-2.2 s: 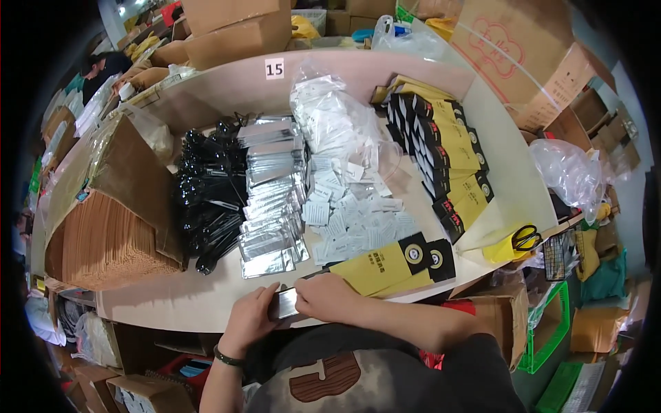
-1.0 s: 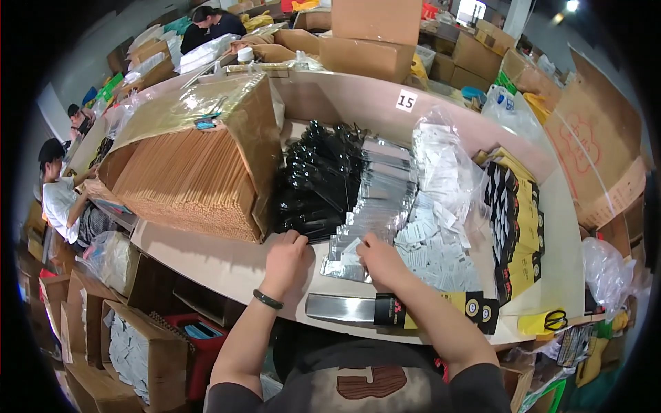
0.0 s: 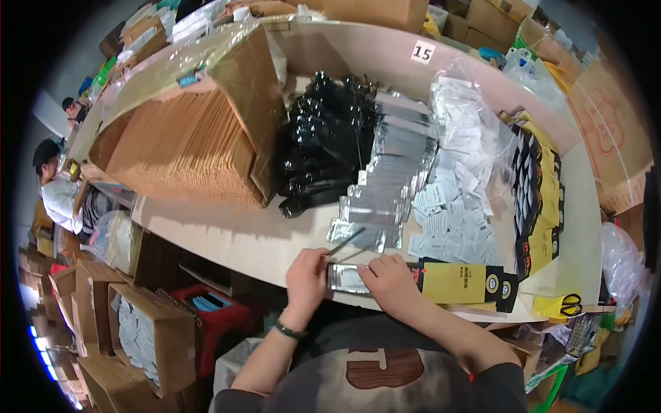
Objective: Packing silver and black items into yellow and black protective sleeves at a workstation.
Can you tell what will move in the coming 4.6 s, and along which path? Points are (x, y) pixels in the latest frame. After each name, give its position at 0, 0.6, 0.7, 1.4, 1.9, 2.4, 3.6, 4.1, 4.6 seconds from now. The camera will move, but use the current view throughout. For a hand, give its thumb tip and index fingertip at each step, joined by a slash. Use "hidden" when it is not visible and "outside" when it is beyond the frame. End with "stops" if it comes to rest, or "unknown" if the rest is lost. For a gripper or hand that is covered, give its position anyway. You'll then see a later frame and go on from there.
shiny metal guide chute: (354, 282) (354, 282) (354, 282) (354, 282) (354, 282) (354, 282) (381, 255) (373, 289) (382, 275)
yellow and black sleeve: (452, 283) (452, 283) (452, 283) (452, 283) (458, 279) (451, 289) (541, 252) stops
yellow and black sleeve: hidden hidden hidden hidden hidden hidden (485, 287) (480, 285) (462, 290)
black plastic spoon: (341, 245) (346, 257) (346, 258) (352, 272) (352, 272) hidden hidden hidden hidden
left hand: (322, 258)/(324, 251) (354, 275)/(346, 274) (359, 270)/(352, 268) (201, 143)/(201, 138) (306, 266)/(304, 263) (375, 282)/(369, 261) (356, 295)/(345, 277) (332, 302)/(340, 274) (374, 297)/(376, 254)
right hand: (369, 284)/(360, 271) (387, 301)/(382, 286) (385, 297)/(379, 282) (395, 298)/(387, 282) (390, 293)/(379, 278) (380, 298)/(381, 279) (403, 290)/(423, 287) (400, 281)/(408, 282) (476, 207)/(476, 206)

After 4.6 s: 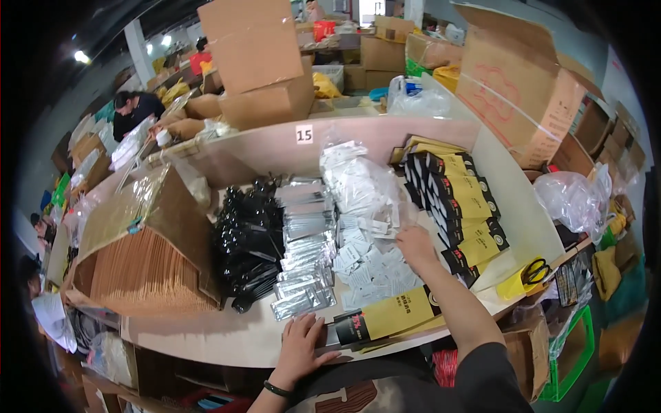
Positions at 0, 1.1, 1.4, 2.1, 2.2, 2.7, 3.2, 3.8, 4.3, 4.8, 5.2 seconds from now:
shiny metal guide chute: (328, 335) (318, 341) (318, 341) (318, 341) (318, 341) (318, 341) (318, 341) (318, 341) (318, 341) (313, 342) (332, 305)
yellow and black sleeve: (393, 315) (393, 315) (393, 315) (393, 315) (393, 315) (393, 315) (393, 315) (400, 316) (395, 324) (398, 322) (464, 247)
black plastic spoon: hidden hidden (263, 281) (264, 298) (300, 334) (313, 339) (313, 339) (313, 339) hidden hidden hidden
pair of wooden chopsticks: hidden hidden hidden hidden hidden hidden hidden (300, 339) (315, 329) (306, 336) hidden
silver foil packet: (299, 305) (294, 305) (293, 301) (312, 342) (310, 343) (323, 334) (323, 334) (323, 334) hidden hidden hidden
left hand: (335, 353)/(321, 319) (296, 337)/(283, 321) (262, 297)/(256, 288) (260, 314)/(261, 308) (278, 331)/(279, 323) (247, 308)/(241, 307) (172, 271)/(171, 268) (263, 347)/(263, 345) (312, 338)/(299, 329) (315, 351)/(301, 319) (310, 342)/(301, 326)
right hand: (403, 242)/(403, 241) (308, 303)/(309, 299) (306, 298)/(310, 297) (327, 341)/(319, 332) (325, 340)/(316, 327) (345, 350)/(334, 341) (351, 352)/(338, 342) (354, 346)/(336, 339) (346, 353)/(345, 337) (329, 352)/(319, 342) (405, 283)/(407, 274)

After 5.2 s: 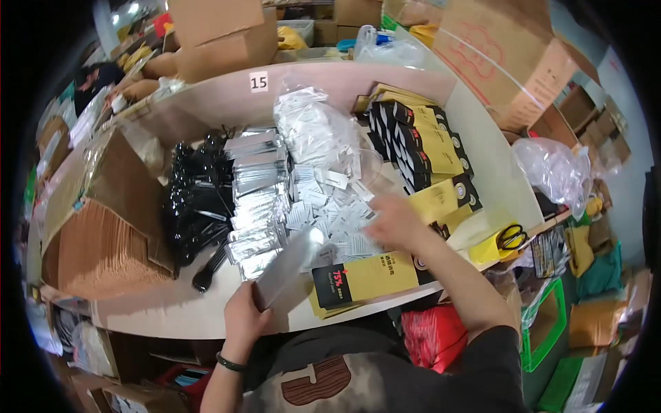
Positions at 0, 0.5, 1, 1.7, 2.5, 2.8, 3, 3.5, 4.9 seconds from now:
shiny metal guide chute: (288, 267) (304, 286) (286, 317) (286, 311) (286, 314) (276, 316) stops
yellow and black sleeve: (432, 203) (447, 197) stops
yellow and black sleeve: (375, 277) (383, 274) (360, 280) (349, 291) stops
black plastic spoon: hidden hidden hidden hidden hidden hidden (213, 262) (212, 268) (267, 314)
silver foil packet: hidden hidden hidden (266, 267) (266, 267) (266, 267) (261, 264) (252, 267) (277, 312)
small white sachet: hidden hidden hidden hidden (289, 235) (274, 243) (270, 248) (261, 262) (277, 303)
left hand: (269, 309)/(258, 292) (292, 334)/(283, 316) (266, 337)/(261, 310) (289, 325)/(269, 295) (296, 326)/(272, 297) (259, 301)/(243, 284) (217, 274)/(212, 265) (216, 281)/(209, 276) (115, 242)/(114, 243)
right hand: (366, 241)/(368, 231) (317, 306)/(326, 288) (297, 307)/(306, 305) (345, 216)/(345, 213) (296, 236)/(294, 228) (267, 248)/(269, 240) (271, 250)/(273, 247) (269, 268)/(267, 264) (299, 322)/(288, 311)

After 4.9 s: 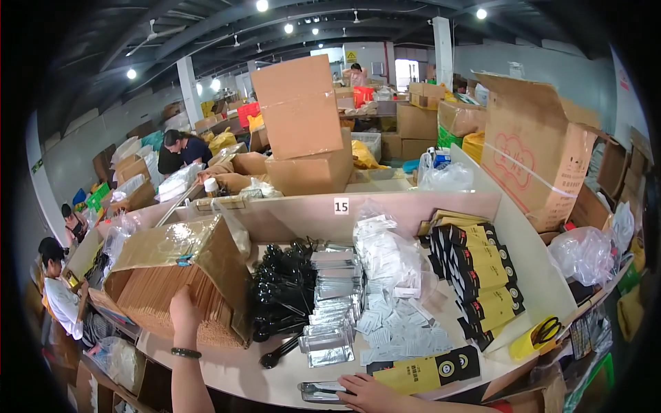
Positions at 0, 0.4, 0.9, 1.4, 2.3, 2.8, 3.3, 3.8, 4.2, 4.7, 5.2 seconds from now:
shiny metal guide chute: (328, 393) (328, 393) (328, 393) (334, 390) (399, 395) (339, 399) (336, 392) (339, 392) (324, 392) stops
yellow and black sleeve: (407, 377) (409, 377) (399, 381) (409, 376) (487, 303) stops
yellow and black sleeve: hidden hidden hidden hidden (424, 367) (413, 368) (401, 376) stops
black plastic spoon: hidden hidden hidden hidden hidden hidden hidden hidden (282, 348) (287, 348) (321, 389)
pair of wooden chopsticks: hidden (287, 381) (324, 386) hidden hidden hidden hidden hidden hidden hidden hidden
silver foil packet: hidden hidden hidden hidden hidden hidden (328, 357) (328, 357) (318, 349) (311, 395) (323, 389)
small white sachet: hidden hidden hidden hidden hidden hidden hidden (361, 331) (333, 348) (319, 392) (325, 384)
left hand: (194, 300)/(192, 300) (264, 387)/(266, 387) (321, 392)/(307, 384) (337, 399)/(326, 371) outside/(366, 404) outside/(318, 391) (321, 401)/(308, 378) (325, 396)/(314, 380) (292, 366)/(285, 358) (284, 357)/(281, 353) (305, 397)/(313, 387)
right hand: (347, 406)/(340, 395) (355, 408)/(341, 398) (353, 408)/(344, 390) (358, 402)/(344, 387) (372, 397)/(381, 378) (357, 390)/(367, 389) (413, 312)/(414, 309) (367, 334)/(369, 332) (343, 360)/(344, 356) (336, 388)/(330, 384) (345, 402)/(333, 392)

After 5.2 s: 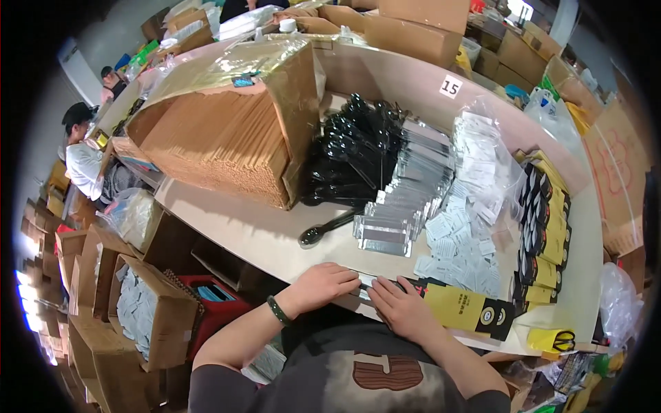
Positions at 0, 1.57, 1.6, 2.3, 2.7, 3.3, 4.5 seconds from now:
shiny metal guide chute: (362, 294) (362, 294) (362, 294) (362, 294) (360, 296) (436, 313) (367, 295)
yellow and black sleeve: (454, 308) (453, 309) (453, 309) (449, 313) (467, 312) (557, 258) (557, 258)
yellow and black sleeve: hidden hidden hidden hidden hidden (481, 316) (470, 307)
pair of wooden chopsticks: hidden (334, 275) (331, 271) (366, 278) hidden hidden hidden
left hand: (339, 290)/(354, 281) (308, 273)/(309, 273) (301, 270)/(303, 270) (358, 278)/(347, 272) (360, 302)/(365, 275) (397, 342)/(406, 319) (418, 331)/(448, 282)
right hand: (378, 311)/(372, 294) (374, 311)/(368, 297) (377, 308)/(372, 293) (382, 315)/(390, 297) (376, 312)/(374, 298) (412, 327)/(421, 304) (481, 223)/(481, 224)

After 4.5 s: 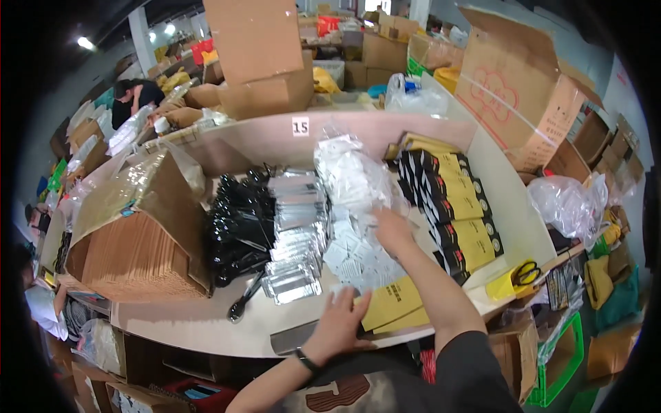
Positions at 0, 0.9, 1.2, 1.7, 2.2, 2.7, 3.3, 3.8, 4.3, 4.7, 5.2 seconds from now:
yellow and black sleeve: (390, 303) (365, 315) (365, 315) (365, 315) (365, 315) (365, 315) (365, 315) (365, 315) (373, 320) (365, 311) (374, 317)
black plastic spoon: hidden (242, 298) (246, 292) (251, 294) (246, 298) (271, 323) (280, 330) (288, 336) (288, 336) (288, 336) hidden
pair of wooden chopsticks: hidden hidden hidden hidden hidden hidden hidden hidden (160, 252) (284, 330) hidden
silver foil packet: hidden (292, 290) (292, 290) (288, 292) (294, 292) (280, 340) (288, 335) (295, 331) (295, 331) (295, 331) hidden
small white sachet: hidden (359, 244) (318, 266) (289, 288) (293, 291) (275, 338) (283, 335) (289, 333) (289, 333) hidden hidden
left hand: (366, 343)/(363, 292) (299, 320)/(285, 293) (251, 315)/(241, 299) (253, 311)/(247, 302) (248, 311)/(242, 306) (267, 337)/(265, 334) (288, 333)/(280, 334) (173, 250)/(171, 251) (163, 287)/(165, 285) (248, 340)/(249, 336) (299, 331)/(290, 323)
right hand: (375, 226)/(376, 227) (364, 255)/(366, 252) (335, 269)/(337, 265) (307, 282)/(304, 277) (306, 286)/(307, 282) (301, 338)/(289, 327) (325, 348)/(309, 339) (332, 337)/(321, 330) (343, 339)/(328, 333) (338, 339)/(321, 332) (329, 345)/(325, 332)

